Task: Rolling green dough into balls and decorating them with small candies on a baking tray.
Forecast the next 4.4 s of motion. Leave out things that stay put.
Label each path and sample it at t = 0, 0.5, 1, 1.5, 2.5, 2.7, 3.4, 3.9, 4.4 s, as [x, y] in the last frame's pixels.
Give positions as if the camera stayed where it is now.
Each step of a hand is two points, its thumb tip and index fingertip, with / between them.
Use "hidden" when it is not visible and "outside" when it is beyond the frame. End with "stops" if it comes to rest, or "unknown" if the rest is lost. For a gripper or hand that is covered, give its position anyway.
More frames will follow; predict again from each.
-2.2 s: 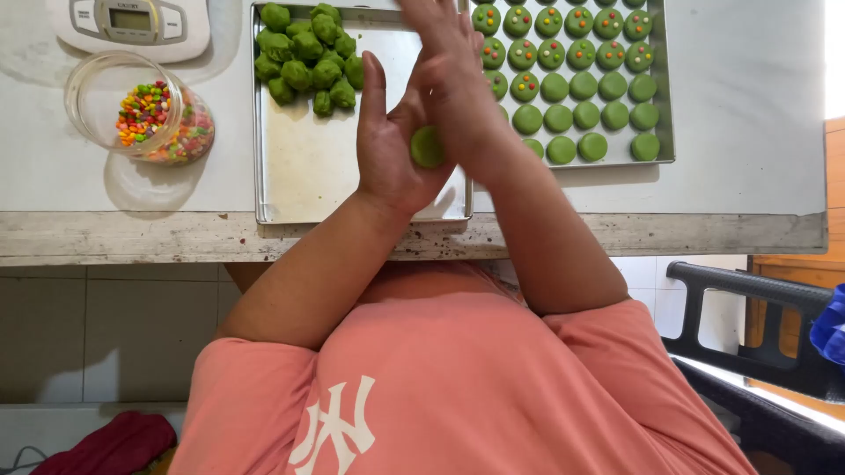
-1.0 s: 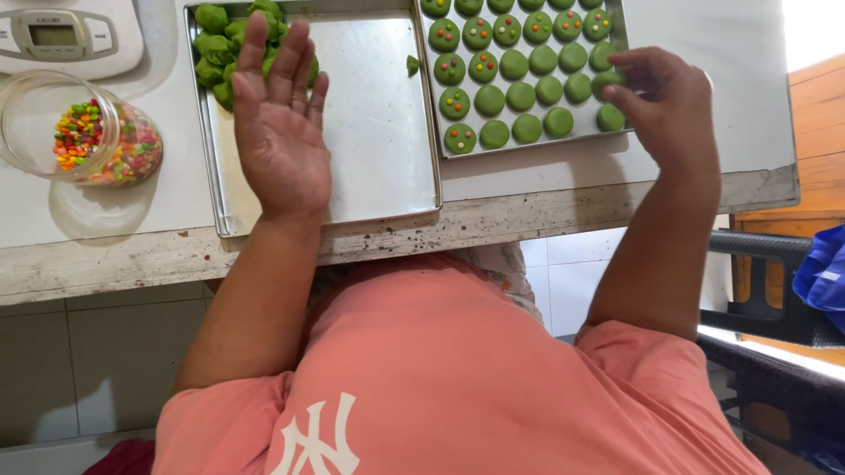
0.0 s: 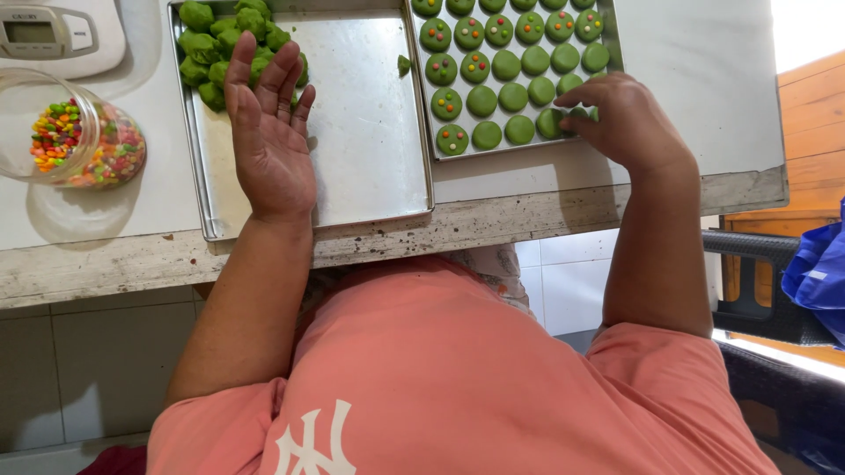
left hand: [244, 97]/[248, 43] [245, 100]/[246, 45] [240, 99]/[239, 48] [29, 131]/[33, 119] [70, 68]/[69, 170] [67, 72]/[81, 165] outside/[4, 120] [231, 48]/[251, 72] [372, 23]/[385, 24]
right hand: [568, 123]/[560, 102] [593, 112]/[591, 95] [576, 121]/[573, 109] [624, 82]/[621, 77] [616, 91]/[612, 81] [617, 94]/[614, 83] [620, 95]/[618, 85] [617, 88]/[616, 78] [572, 78]/[569, 69]

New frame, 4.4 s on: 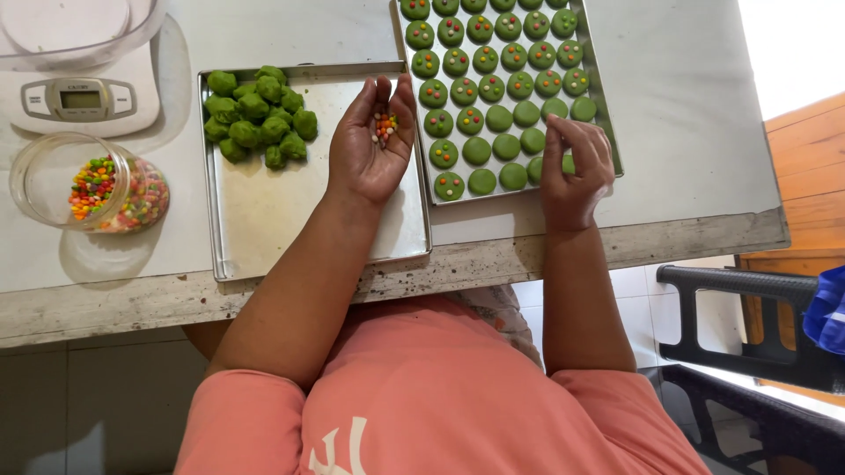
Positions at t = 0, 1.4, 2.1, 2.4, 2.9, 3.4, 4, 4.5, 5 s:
handful of small colorful candies: [383, 128] [407, 145] [391, 133] [387, 132] [391, 132] [392, 135] [395, 136] [407, 141] [401, 142]
left hand: [373, 82]/[385, 82] [383, 92]/[438, 83] [348, 88]/[403, 69] [342, 87]/[396, 69] [348, 86]/[404, 68] [352, 87]/[407, 70] [356, 87]/[411, 71] [368, 86]/[434, 74] [363, 89]/[426, 75]
right hand: [554, 127]/[550, 118] [422, 133]/[422, 135] [515, 80]/[518, 79] [497, 112]/[501, 110] [515, 104]/[515, 100] [510, 107]/[510, 105] [522, 95]/[508, 88] [418, 120]/[411, 117] [490, 83]/[488, 83]

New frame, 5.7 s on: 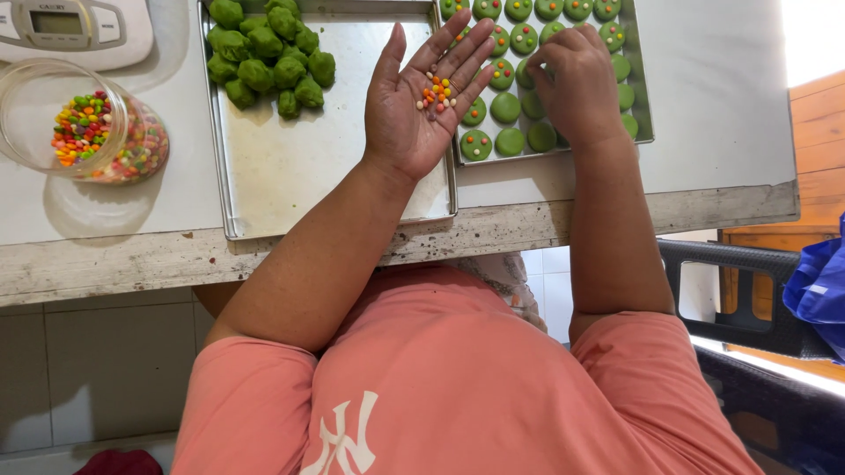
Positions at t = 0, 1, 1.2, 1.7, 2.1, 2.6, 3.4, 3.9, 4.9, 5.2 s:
handful of small colorful candies: [437, 94] [443, 97] [445, 100] [448, 104] [444, 102] [440, 99] [439, 98] [451, 109] [444, 106] [442, 103]
left hand: [400, 29]/[466, 16] [408, 29]/[479, 20] [410, 30]/[483, 23] [417, 32]/[489, 28] [410, 33]/[480, 27] [407, 31]/[474, 22] [405, 31]/[473, 21] [425, 34]/[498, 38] [418, 36]/[484, 33] [415, 35]/[477, 31]
right hand: [531, 64]/[534, 66] [474, 67]/[472, 68] [454, 87]/[455, 84] [461, 90]/[463, 91] [546, 41]/[546, 41] [542, 74]/[543, 72] [556, 81]/[541, 74] [484, 66]/[484, 66] [585, 31]/[588, 29] [568, 62]/[570, 59]

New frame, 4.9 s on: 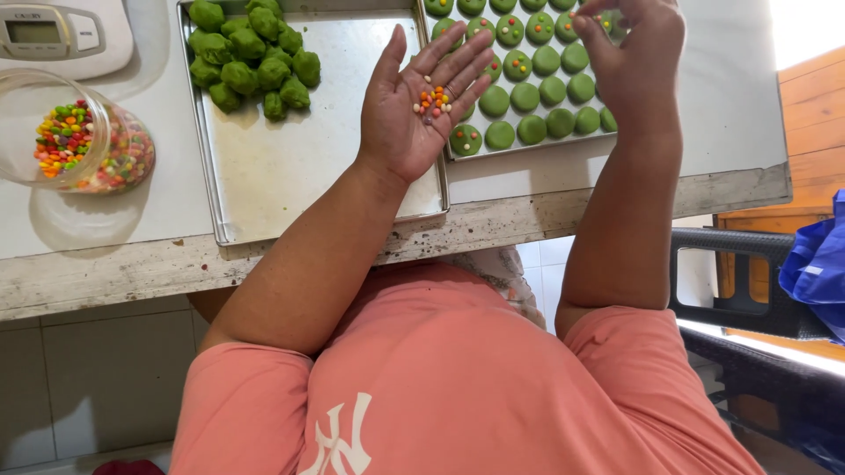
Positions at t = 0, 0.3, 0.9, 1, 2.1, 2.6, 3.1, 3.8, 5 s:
left hand: [401, 31]/[469, 26] [398, 31]/[461, 24] [396, 29]/[461, 21] [396, 30]/[460, 22] [396, 28]/[469, 19] [396, 29]/[469, 23] [389, 31]/[455, 19] stops
right hand: [571, 21]/[574, 19] [556, 52]/[558, 50] [562, 50]/[557, 45] [567, 52]/[551, 49] [451, 76]/[441, 79] [471, 62]/[473, 68] [566, 55]/[568, 52] [576, 61]/[560, 52] [435, 96]/[441, 99]

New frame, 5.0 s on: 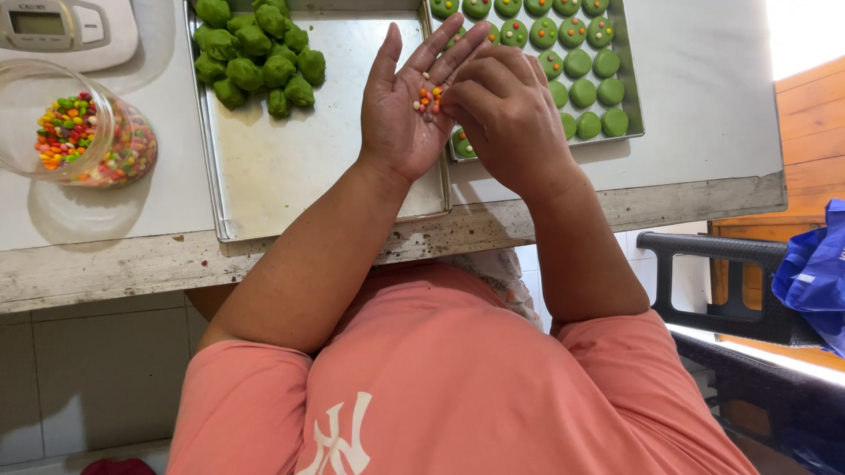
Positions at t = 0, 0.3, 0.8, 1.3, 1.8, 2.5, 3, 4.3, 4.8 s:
right hand: [442, 97]/[448, 100] [556, 39]/[561, 42] [556, 59]/[556, 58] [554, 62]/[554, 63] [569, 55]/[556, 50] [449, 87]/[454, 84] [441, 89]/[448, 91] [586, 54]/[588, 51] [543, 44]/[537, 37]

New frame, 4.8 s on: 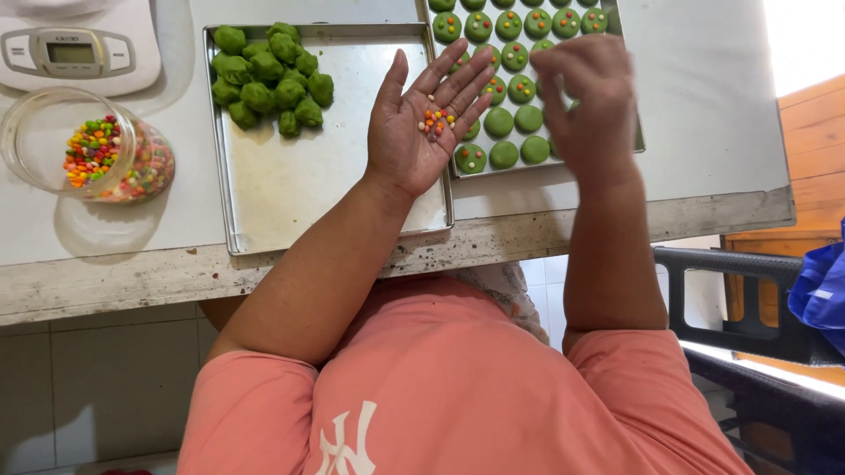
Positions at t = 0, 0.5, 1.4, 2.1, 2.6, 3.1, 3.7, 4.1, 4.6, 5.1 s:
right hand: [542, 67]/[535, 61] [439, 119]/[436, 121] [582, 49]/[587, 54] [612, 76]/[612, 76] [594, 81]/[596, 78] [603, 87]/[590, 80] [462, 113]/[462, 110] [444, 109]/[452, 116] [465, 99]/[467, 102] [604, 49]/[609, 45]

